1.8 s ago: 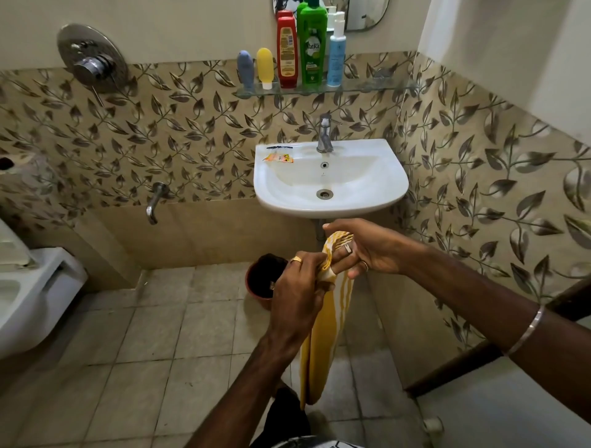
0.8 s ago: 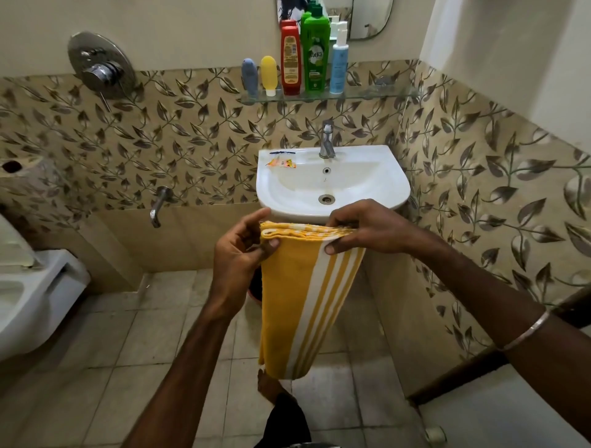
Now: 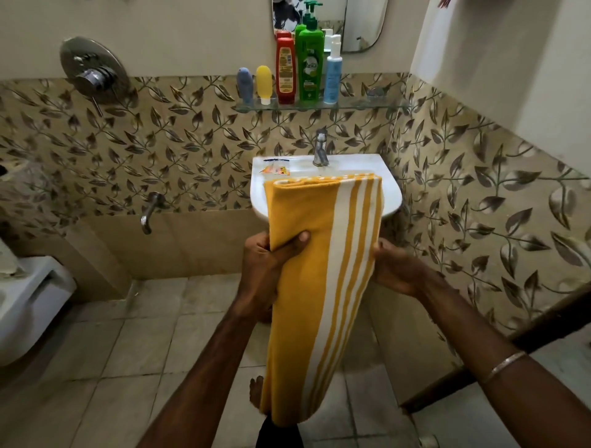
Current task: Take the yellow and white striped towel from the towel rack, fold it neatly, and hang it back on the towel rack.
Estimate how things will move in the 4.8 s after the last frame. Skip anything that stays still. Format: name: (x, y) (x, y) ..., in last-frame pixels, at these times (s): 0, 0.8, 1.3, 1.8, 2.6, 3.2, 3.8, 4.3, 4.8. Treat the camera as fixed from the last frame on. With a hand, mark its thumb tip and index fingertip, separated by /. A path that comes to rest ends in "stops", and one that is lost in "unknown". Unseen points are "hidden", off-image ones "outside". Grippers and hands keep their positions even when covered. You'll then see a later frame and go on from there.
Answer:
yellow and white striped towel: (316, 291) (326, 266) (286, 306) (305, 284) (328, 269) (374, 227) (461, 32) outside outside
left hand: (302, 238)/(299, 227) (304, 270)/(303, 239) (281, 243)/(284, 221) (281, 261)/(283, 242) (315, 219)/(280, 202) (356, 173)/(353, 156) outside outside outside
right hand: (370, 250)/(337, 241) (373, 166)/(359, 185) (341, 266)/(320, 262) (346, 238)/(320, 228) (361, 247)/(357, 204) (417, 180)/(417, 168) outside outside outside

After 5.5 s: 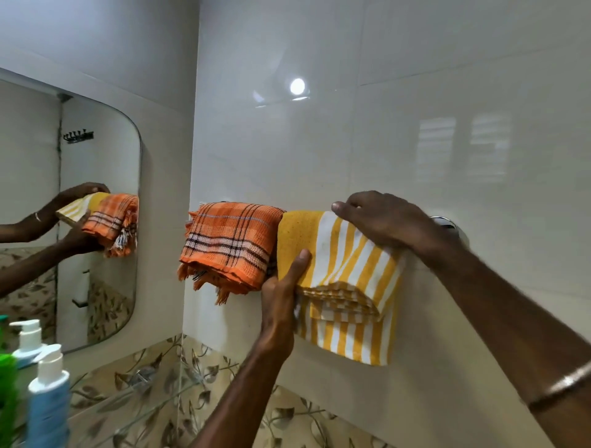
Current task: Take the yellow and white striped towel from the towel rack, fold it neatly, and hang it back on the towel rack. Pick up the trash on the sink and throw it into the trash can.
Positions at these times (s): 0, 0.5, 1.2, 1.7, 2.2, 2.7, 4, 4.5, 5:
yellow and white striped towel: (339, 282) (340, 278) (339, 283) (348, 271) hidden hidden hidden hidden hidden
left hand: (309, 257)/(307, 254) (306, 266)/(305, 262) (304, 268)/(303, 266) (200, 422)/(201, 438) outside outside outside outside outside
right hand: (332, 198)/(342, 213) (351, 275)/(402, 253) (359, 288)/(372, 268) (295, 438)/(300, 418) outside outside unknown

